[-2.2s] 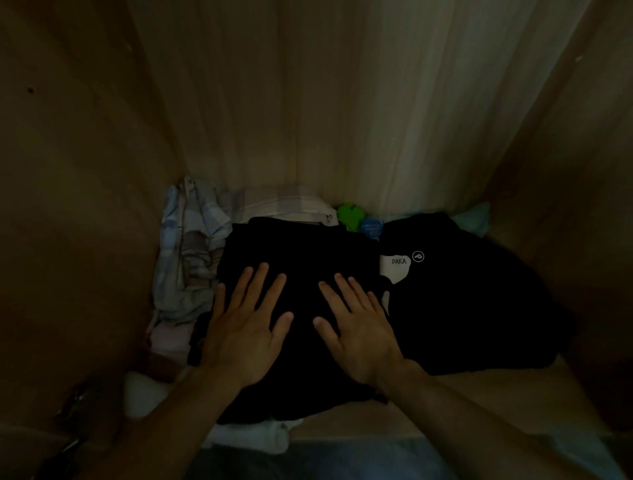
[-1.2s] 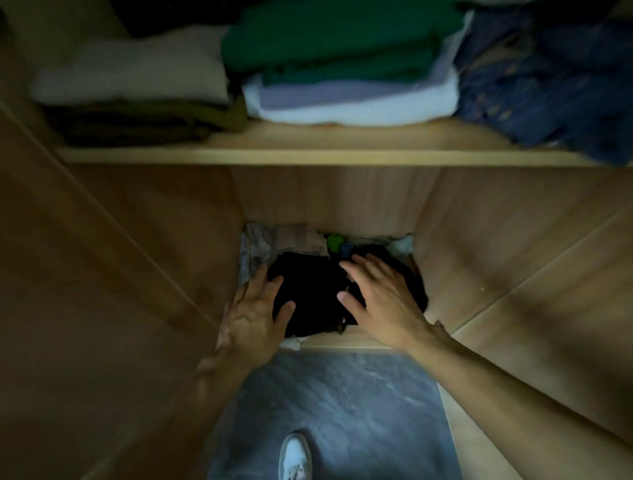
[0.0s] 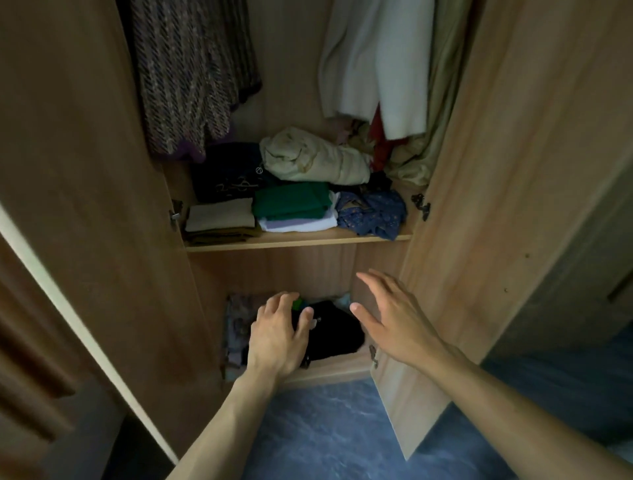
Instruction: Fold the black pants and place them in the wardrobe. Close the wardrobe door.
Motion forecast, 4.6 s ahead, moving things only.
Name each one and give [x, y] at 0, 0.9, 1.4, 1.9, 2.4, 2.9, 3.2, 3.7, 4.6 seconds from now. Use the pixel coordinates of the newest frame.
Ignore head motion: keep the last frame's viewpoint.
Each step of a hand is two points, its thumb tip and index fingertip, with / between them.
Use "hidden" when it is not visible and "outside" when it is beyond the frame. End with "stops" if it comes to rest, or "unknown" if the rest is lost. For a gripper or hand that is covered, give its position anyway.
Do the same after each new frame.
light wood wardrobe door: [509, 198] [509, 198] [528, 162] [510, 156] [458, 147] [416, 138] [407, 134] [399, 118] [388, 105]
left hand: [307, 307]/[298, 296] [527, 249]/[488, 241] [503, 215]/[482, 200] [484, 213]/[458, 203] [425, 224]/[423, 184] [372, 211]/[367, 173] [348, 197]/[344, 161] [336, 178]/[332, 148] [321, 169]/[313, 135]
right hand: [355, 301]/[358, 272] [574, 257]/[579, 227] [584, 189]/[632, 148] [543, 194]/[575, 149] [453, 196]/[479, 134] [386, 182]/[397, 129] [365, 169]/[369, 124] [353, 158]/[362, 112] [331, 156]/[342, 102]

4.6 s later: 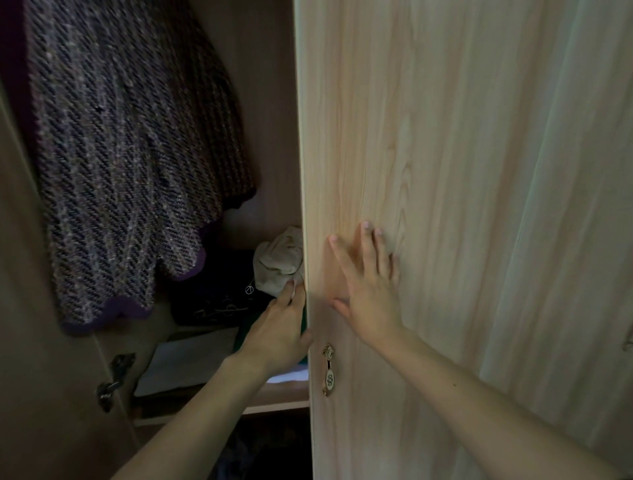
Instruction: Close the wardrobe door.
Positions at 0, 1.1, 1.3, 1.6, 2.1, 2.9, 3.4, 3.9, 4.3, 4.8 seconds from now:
light wood wardrobe door: [410, 238] [412, 288] stops
light wood wardrobe door: [38, 336] [38, 336] [38, 336] [38, 336] [38, 336] outside outside outside [79, 317] [137, 277]
left hand: [315, 327]/[303, 274] [280, 346]/[267, 300] [272, 354]/[256, 316] [226, 443]/[202, 386] outside unknown
right hand: [330, 304]/[341, 234] [309, 324]/[321, 271] [309, 344]/[323, 287] [271, 420]/[281, 345] outside outside outside outside outside/[54, 442] outside/[204, 376]

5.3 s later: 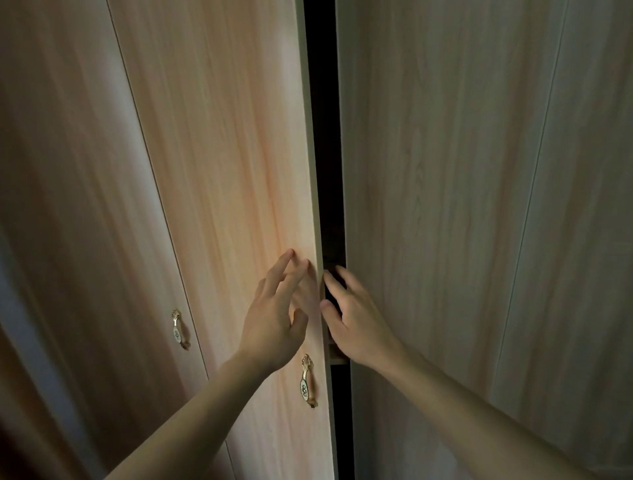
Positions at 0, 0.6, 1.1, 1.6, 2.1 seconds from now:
light wood wardrobe door: [242, 238] [248, 229] [249, 216] stops
left hand: [300, 308]/[305, 260] [324, 285]/[320, 253] [326, 280]/[324, 245] [323, 278]/[328, 237] [320, 264]/[327, 231]
right hand: [322, 297]/[324, 266] [336, 281]/[340, 254] [342, 263]/[359, 219] [350, 259]/[357, 213] [355, 259]/[356, 214]

